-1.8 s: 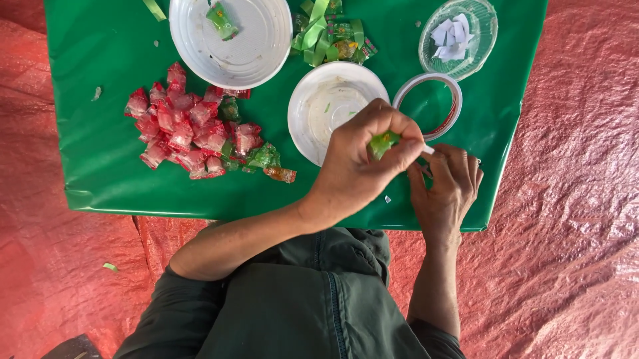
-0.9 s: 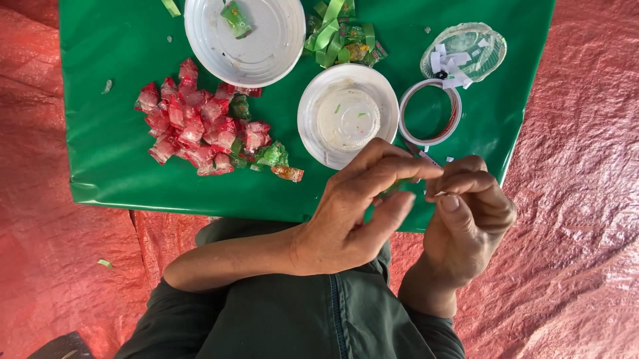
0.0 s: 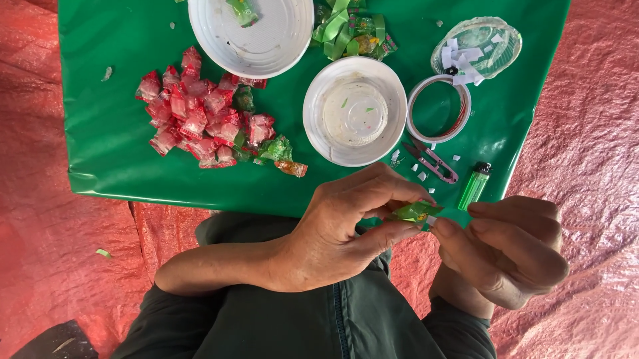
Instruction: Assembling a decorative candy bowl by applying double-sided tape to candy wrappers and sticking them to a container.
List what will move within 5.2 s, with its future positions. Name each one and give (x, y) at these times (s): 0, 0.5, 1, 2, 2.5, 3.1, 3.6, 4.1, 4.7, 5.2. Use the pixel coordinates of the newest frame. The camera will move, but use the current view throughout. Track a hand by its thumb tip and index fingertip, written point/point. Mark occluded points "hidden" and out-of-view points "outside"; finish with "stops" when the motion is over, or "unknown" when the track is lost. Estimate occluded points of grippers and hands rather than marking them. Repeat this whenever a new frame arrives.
green wrapped candy: (416, 211) (410, 218) (409, 220) (414, 212) (416, 216) (412, 222) (413, 227) (407, 229) (423, 212) (419, 203)
small white piece of double-sided tape: (431, 220) (423, 218) (437, 221) (468, 228) (440, 229) (430, 225) hidden hidden (428, 214) (427, 203)
left hand: (415, 231)/(425, 202) (414, 231)/(424, 210) (409, 237)/(426, 211) (408, 231)/(421, 207) (410, 235)/(421, 203) (410, 238)/(426, 211) (409, 244)/(427, 220) (405, 241)/(422, 224) (418, 231)/(432, 205) (421, 224)/(429, 198)
right hand: (430, 205)/(440, 235) (425, 211)/(432, 236) (430, 206)/(467, 235) (467, 222)/(472, 213) (439, 223)/(451, 238) (428, 213)/(437, 241) (425, 219)/(430, 243) (423, 219)/(458, 232) (465, 251)/(476, 205) (413, 212)/(418, 207)

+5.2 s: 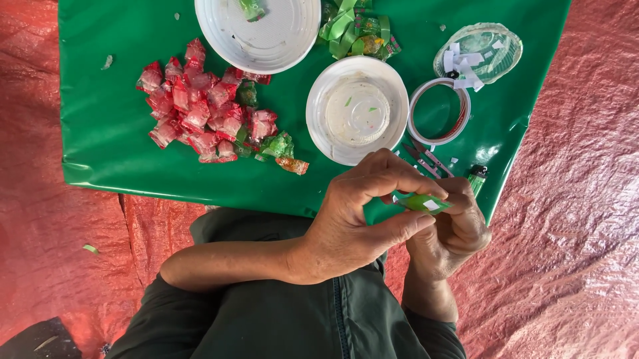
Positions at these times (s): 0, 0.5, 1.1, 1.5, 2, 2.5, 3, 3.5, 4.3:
green wrapped candy: (423, 203) (413, 203) (427, 201) (419, 196) (437, 195) (436, 199) (426, 209) (435, 218) (441, 211)
small white piece of double-sided tape: (431, 204) (430, 203) (427, 200) (432, 199) (437, 198) (439, 200) (444, 210) hidden hidden
left hand: (426, 224)/(437, 199) (428, 213)/(429, 205) (421, 188)/(433, 197) (431, 208)/(431, 201) (440, 211)/(441, 189) (422, 211)/(432, 187) (421, 220)/(443, 195) (424, 223)/(445, 209) (418, 213)/(444, 203)
right hand: (416, 213)/(420, 208) (410, 215)/(416, 211) (416, 213)/(418, 208) (412, 213)/(414, 212) (426, 218)/(433, 222) (429, 224)/(432, 203) (441, 226)/(448, 202) (436, 232)/(445, 210) (430, 225)/(437, 206)

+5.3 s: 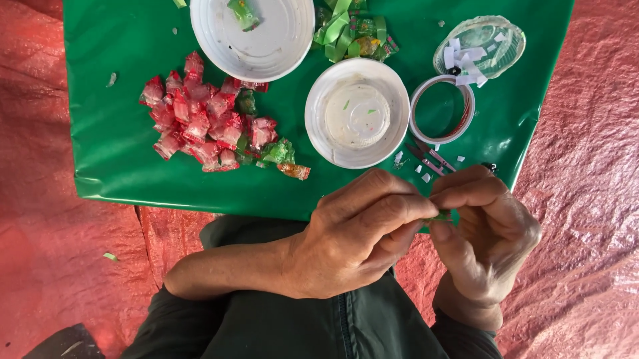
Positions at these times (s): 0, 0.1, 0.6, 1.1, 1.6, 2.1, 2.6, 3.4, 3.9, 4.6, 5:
green wrapped candy: (439, 215) (438, 215) (437, 215) (423, 209) (437, 207) (429, 205) (424, 209) (419, 198) (428, 194) (429, 199) (431, 206)
left hand: (416, 212)/(433, 206) (415, 213)/(431, 207) (414, 213)/(430, 207) (406, 216)/(422, 199) (421, 227)/(432, 214) (415, 221)/(419, 214) (408, 221)/(420, 194) (423, 203)/(420, 196) (421, 208)/(423, 190) (409, 208)/(416, 191) (410, 216)/(419, 198)
right hand: (434, 226)/(444, 208) (429, 228)/(440, 207) (437, 227)/(441, 209) (436, 223)/(444, 199) (433, 222)/(442, 209) (435, 223)/(441, 211) (420, 228)/(439, 207) (409, 223)/(436, 207) (425, 216)/(441, 198) (426, 216)/(444, 200) (429, 223)/(444, 204)

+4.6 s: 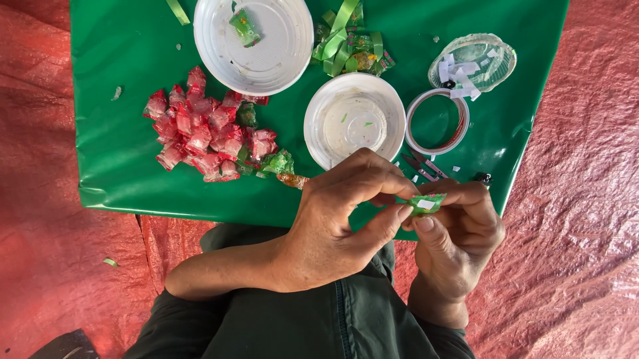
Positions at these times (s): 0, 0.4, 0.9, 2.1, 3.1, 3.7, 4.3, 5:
green wrapped candy: (425, 203) (428, 210) (431, 208) (416, 209) (414, 206) stops
small white piece of double-sided tape: (425, 204) (427, 211) (432, 211) (417, 210) (415, 208) (414, 208) (413, 207) (410, 204)
left hand: (406, 211)/(412, 195) (407, 219)/(416, 202) (412, 216)/(419, 203) (408, 219)/(422, 202) (408, 219)/(422, 203) (409, 217)/(422, 203) (407, 215)/(422, 201) (402, 212)/(418, 199)
right hand: (423, 220)/(441, 204) (426, 226)/(441, 208) (446, 227)/(457, 225) (406, 221)/(432, 211) (405, 218)/(431, 209) (404, 216)/(430, 210) stops

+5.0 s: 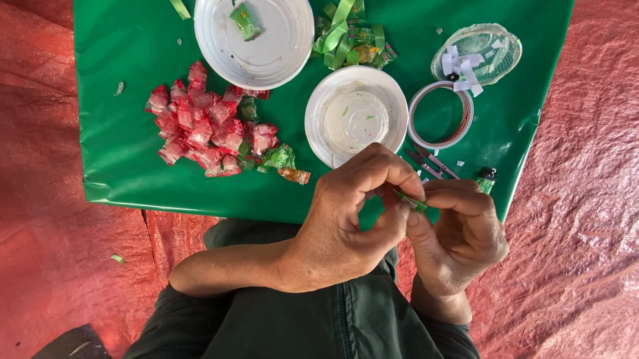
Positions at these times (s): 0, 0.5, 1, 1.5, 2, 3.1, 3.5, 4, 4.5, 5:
green wrapped candy: (411, 201) (409, 199) (413, 201) (416, 200) (416, 199) (441, 196) (447, 194) (445, 190) (446, 196) (437, 194)
small white piece of double-sided tape: (409, 202) (406, 200) (409, 201) (410, 199) hidden hidden hidden hidden hidden (438, 212)
left hand: (401, 211)/(417, 198) (394, 208)/(414, 196) (397, 208)/(416, 196) (410, 212)/(420, 194) (410, 209)/(421, 196) (410, 215)/(410, 208) (414, 216)/(421, 209) (422, 213)/(424, 206) (411, 217)/(419, 207) (409, 220)/(412, 210)
right hand: (403, 211)/(431, 205) (404, 212)/(430, 202) (407, 210)/(433, 202) (407, 211)/(435, 201) (408, 211)/(435, 203) (464, 202)/(484, 197) (428, 216)/(438, 211) (426, 210)/(440, 205) (430, 214)/(440, 217) (437, 212)/(448, 215)

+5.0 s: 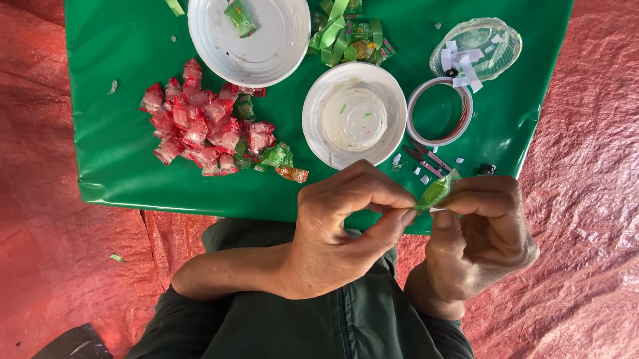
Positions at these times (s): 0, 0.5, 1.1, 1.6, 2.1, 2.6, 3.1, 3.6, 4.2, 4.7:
green wrapped candy: (436, 191) (421, 201) (397, 197) (399, 209) (399, 211) (433, 215) (429, 217) (430, 232) (416, 231) (428, 231)
small white piece of double-sided tape: (437, 209) (453, 196) (470, 181) (465, 180) (470, 181) hidden hidden hidden hidden hidden
left hand: (408, 218)/(410, 208) (395, 210)/(399, 200) (370, 200)/(374, 191) (389, 207)/(400, 201) (388, 208)/(406, 201) (422, 217)/(429, 192) (412, 214)/(423, 208) (416, 224)/(422, 222) (433, 243)/(422, 231) (429, 222)/(424, 220)
right hand: (436, 210)/(448, 213) (438, 170)/(455, 171) (476, 204)/(470, 199) (474, 205)/(488, 202) (512, 205)/(474, 200) (424, 226)/(445, 205) (422, 233)/(449, 220) (420, 233)/(440, 239) (405, 236)/(421, 238) (413, 236)/(427, 225)

